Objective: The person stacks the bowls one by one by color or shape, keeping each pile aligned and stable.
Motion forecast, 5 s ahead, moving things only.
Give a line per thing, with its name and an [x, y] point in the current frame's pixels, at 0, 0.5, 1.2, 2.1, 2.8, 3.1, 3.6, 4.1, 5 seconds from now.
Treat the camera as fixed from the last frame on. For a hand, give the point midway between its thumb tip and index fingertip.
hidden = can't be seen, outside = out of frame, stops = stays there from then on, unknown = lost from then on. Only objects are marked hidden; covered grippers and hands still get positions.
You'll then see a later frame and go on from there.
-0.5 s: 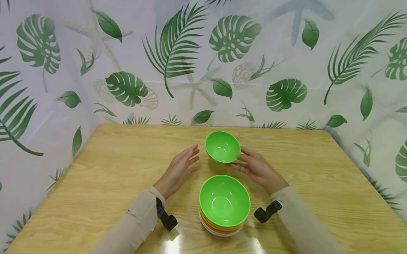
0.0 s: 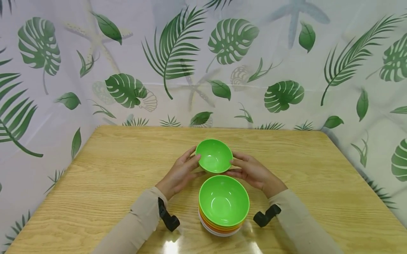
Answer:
green plastic bowl: [214, 156] [212, 154] [219, 151] [229, 162] [229, 184] [228, 190] [226, 196] stops
left hand: [206, 148] [206, 148] [213, 148] [219, 156] [219, 176] [218, 182] [218, 186] stops
right hand: [232, 154] [234, 153] [236, 150] [246, 157] [244, 178] [243, 185] [242, 189] stops

